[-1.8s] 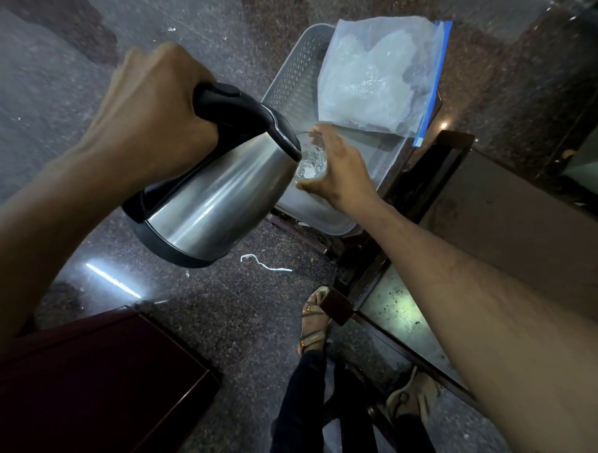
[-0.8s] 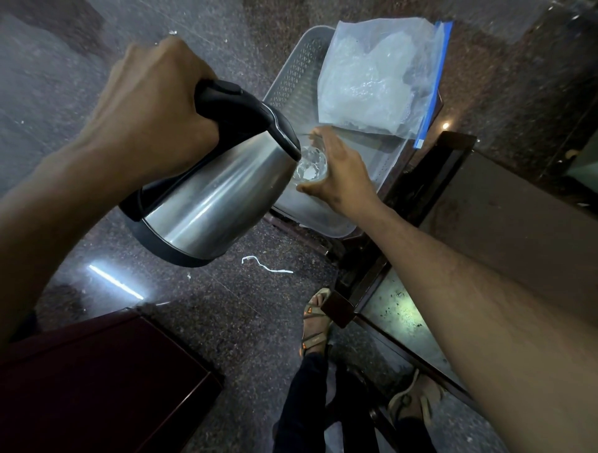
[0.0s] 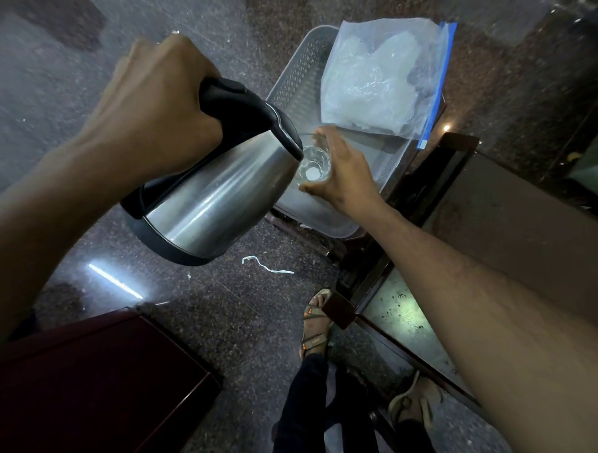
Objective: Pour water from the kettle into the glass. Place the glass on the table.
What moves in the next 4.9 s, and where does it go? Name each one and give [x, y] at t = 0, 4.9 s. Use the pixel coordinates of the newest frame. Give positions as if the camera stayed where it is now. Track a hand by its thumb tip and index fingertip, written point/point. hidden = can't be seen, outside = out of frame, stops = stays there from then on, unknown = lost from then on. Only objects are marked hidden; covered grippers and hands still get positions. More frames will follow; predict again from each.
clear drinking glass: [315, 163] outside
left hand: [203, 112]/[206, 116] [573, 332]/outside
right hand: [296, 189]/[316, 136] outside

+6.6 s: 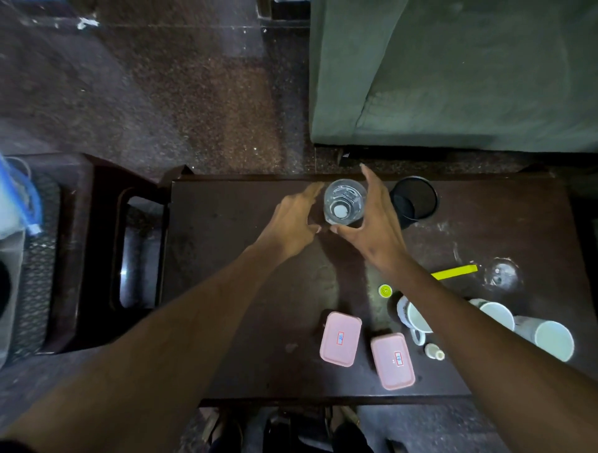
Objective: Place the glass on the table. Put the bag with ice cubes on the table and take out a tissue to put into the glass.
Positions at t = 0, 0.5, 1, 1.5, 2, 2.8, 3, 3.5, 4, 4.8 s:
clear zip bag with blue seal: [15, 198] [15, 198] [15, 198] outside [32, 113] [235, 255] [235, 280] [252, 284] [250, 283] [244, 270]
left hand: [320, 231]/[321, 184] [165, 183]/[133, 129] outside outside outside [211, 296]/[215, 302] [225, 324]/[230, 335] [196, 304]/[190, 279] [197, 288]/[198, 283] [191, 273]/[191, 273]
right hand: [332, 230]/[366, 173] [233, 186]/[249, 128] outside/[4, 160] outside outside [238, 285]/[248, 271] [254, 308]/[253, 306] [272, 297]/[265, 291] [260, 293]/[267, 292] [272, 280]/[280, 283]

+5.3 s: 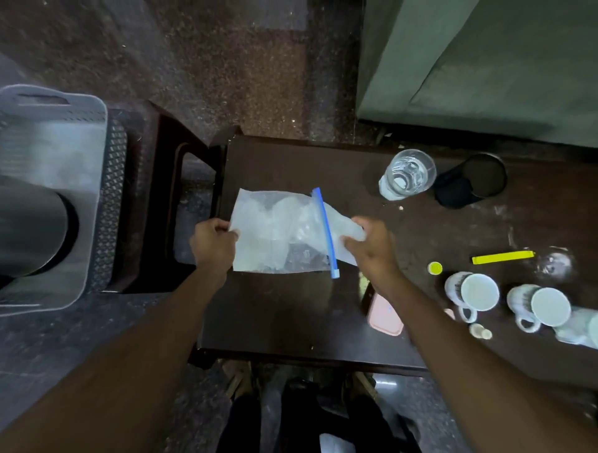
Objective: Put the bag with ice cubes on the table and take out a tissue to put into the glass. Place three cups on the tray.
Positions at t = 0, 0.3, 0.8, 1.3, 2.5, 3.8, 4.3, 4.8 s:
clear zip bag with blue seal: [282, 232] [260, 231] [268, 233] stops
white tissue: [338, 234] [430, 207] [525, 183] [488, 173] [502, 176] stops
white cup: [473, 292] [473, 292] [473, 292] [473, 292] [473, 292] [477, 293] [494, 281] [250, 170]
white cup: [541, 306] [541, 306] [541, 306] [541, 306] [541, 306] [537, 305] [561, 297] [361, 200]
left hand: [234, 231]/[230, 229] [219, 235]/[212, 231] [308, 237]/[293, 196] [326, 241]/[311, 196] [461, 315]/[471, 257] [457, 307]/[475, 262] [479, 305]/[488, 260] [241, 207]/[241, 133]
right hand: [345, 240]/[345, 231] [458, 221]/[451, 197] [566, 188]/[550, 164] [509, 169]/[504, 146] [569, 347]/[568, 296] [537, 328]/[547, 291] [543, 320]/[560, 275] [334, 228]/[330, 157]

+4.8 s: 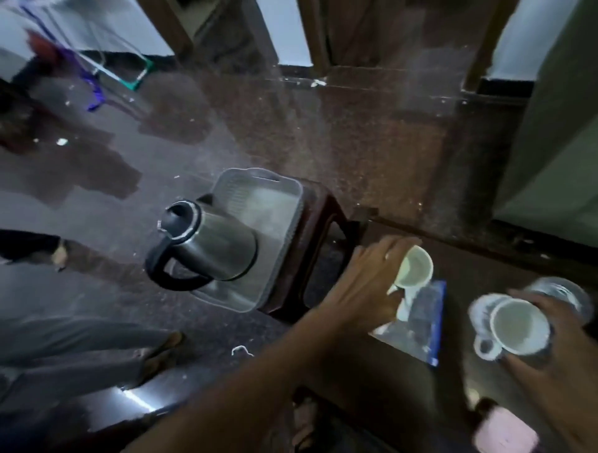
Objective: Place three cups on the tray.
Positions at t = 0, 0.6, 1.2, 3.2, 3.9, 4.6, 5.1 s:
white cup: [413, 269] [230, 155] [231, 193] hidden hidden hidden [237, 192]
white cup: [511, 326] [266, 187] [262, 196] stops
white cup: outside outside outside outside outside outside [441, 333]
left hand: [397, 293]/[413, 241] [232, 165]/[233, 140] [230, 200]/[238, 179] outside/[325, 433] outside outside [427, 352]/[428, 308]
right hand: [474, 337]/[488, 283] [256, 205]/[268, 176] [264, 213]/[261, 183] outside outside outside [435, 354]/[447, 313]

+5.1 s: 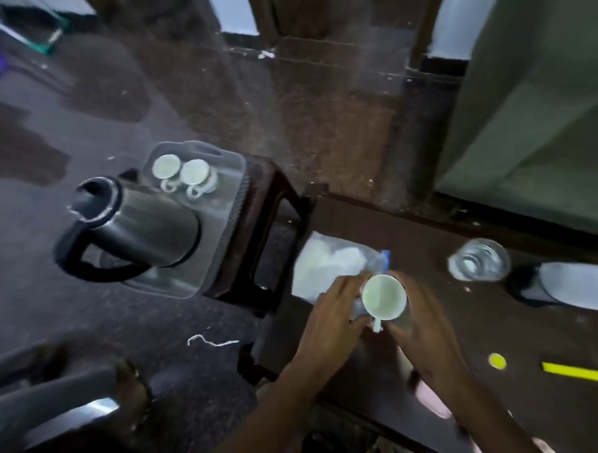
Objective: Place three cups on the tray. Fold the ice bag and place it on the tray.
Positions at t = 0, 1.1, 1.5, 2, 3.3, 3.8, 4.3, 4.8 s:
clear zip bag with blue seal: [332, 266] [332, 266] [332, 266] [332, 266] [332, 266] [342, 278] stops
white cup: [383, 298] [224, 178] stops
left hand: [371, 317]/[371, 275] [206, 202]/[206, 178] [215, 225]/[206, 198] [298, 324]/[292, 280] [347, 291]/[332, 260] [304, 245]/[311, 241] [301, 267]/[302, 267] [298, 282]/[287, 262]
right hand: [378, 319]/[389, 279] [233, 196]/[229, 164] [228, 195]/[228, 152] [415, 307]/[418, 281] [429, 343]/[439, 319] [379, 270]/[381, 277] [380, 255]/[387, 262] [393, 264]/[393, 249]

